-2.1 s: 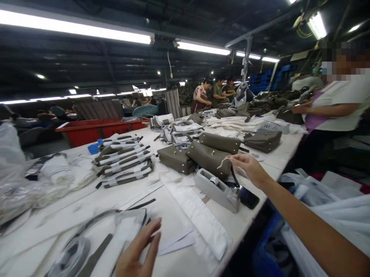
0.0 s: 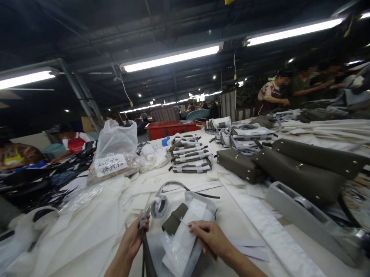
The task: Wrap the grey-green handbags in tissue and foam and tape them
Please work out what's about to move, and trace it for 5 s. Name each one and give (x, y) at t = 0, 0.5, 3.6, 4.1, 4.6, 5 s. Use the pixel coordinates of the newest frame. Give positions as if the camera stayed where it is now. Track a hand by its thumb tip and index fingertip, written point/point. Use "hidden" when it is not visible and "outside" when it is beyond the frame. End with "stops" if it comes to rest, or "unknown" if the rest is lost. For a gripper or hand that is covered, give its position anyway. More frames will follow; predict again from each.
tissue-wrapped grey-green handbag: (180, 237) (211, 241) (229, 270) (218, 268) (212, 266) (211, 262)
paper hang tag with string: (208, 248) (245, 274) outside outside outside outside
left hand: (145, 214)/(148, 215) (194, 233)/(199, 230) unknown
right hand: (192, 228)/(191, 236) (219, 240)/(210, 247) outside/(203, 250) outside (204, 265)/(188, 264) (207, 265)/(189, 265)

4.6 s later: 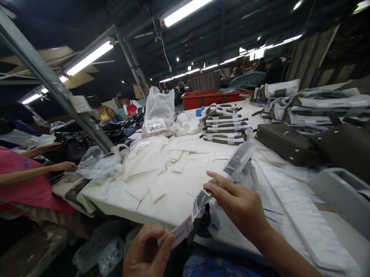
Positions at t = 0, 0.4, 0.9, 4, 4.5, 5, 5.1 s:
tissue-wrapped grey-green handbag: (223, 192) (223, 189) (227, 187) (243, 112) stops
grey-green handbag with gold clasp: (287, 144) (287, 144) (287, 144) (287, 144) (282, 144) (302, 94) (298, 89)
right hand: (217, 190)/(205, 186) (219, 190)/(206, 186) (221, 188)/(209, 183) (221, 115)/(221, 116) (274, 143)/(282, 133) (301, 87)/(307, 87) (298, 85)/(304, 84)

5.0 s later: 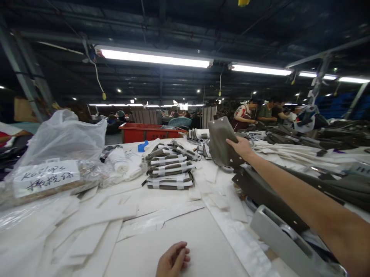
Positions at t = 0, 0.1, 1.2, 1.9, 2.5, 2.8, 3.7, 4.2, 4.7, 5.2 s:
grey-green handbag with gold clasp: (224, 143) (222, 140) outside outside outside outside outside outside outside outside
left hand: (184, 246)/(187, 245) (184, 247)/(187, 245) outside outside outside outside outside outside outside outside
right hand: (226, 141)/(228, 140) (227, 140)/(228, 139) outside outside outside outside outside outside outside outside

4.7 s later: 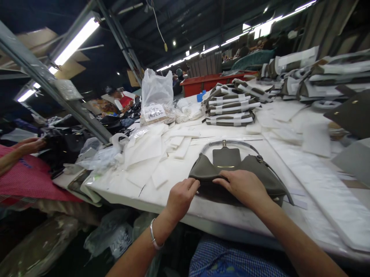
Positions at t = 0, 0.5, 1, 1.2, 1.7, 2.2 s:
left hand: (197, 187)/(200, 185) (190, 188)/(191, 188) (196, 187)/(197, 187) (193, 185)/(194, 188) (196, 195)/(195, 192) (198, 197)/(199, 198)

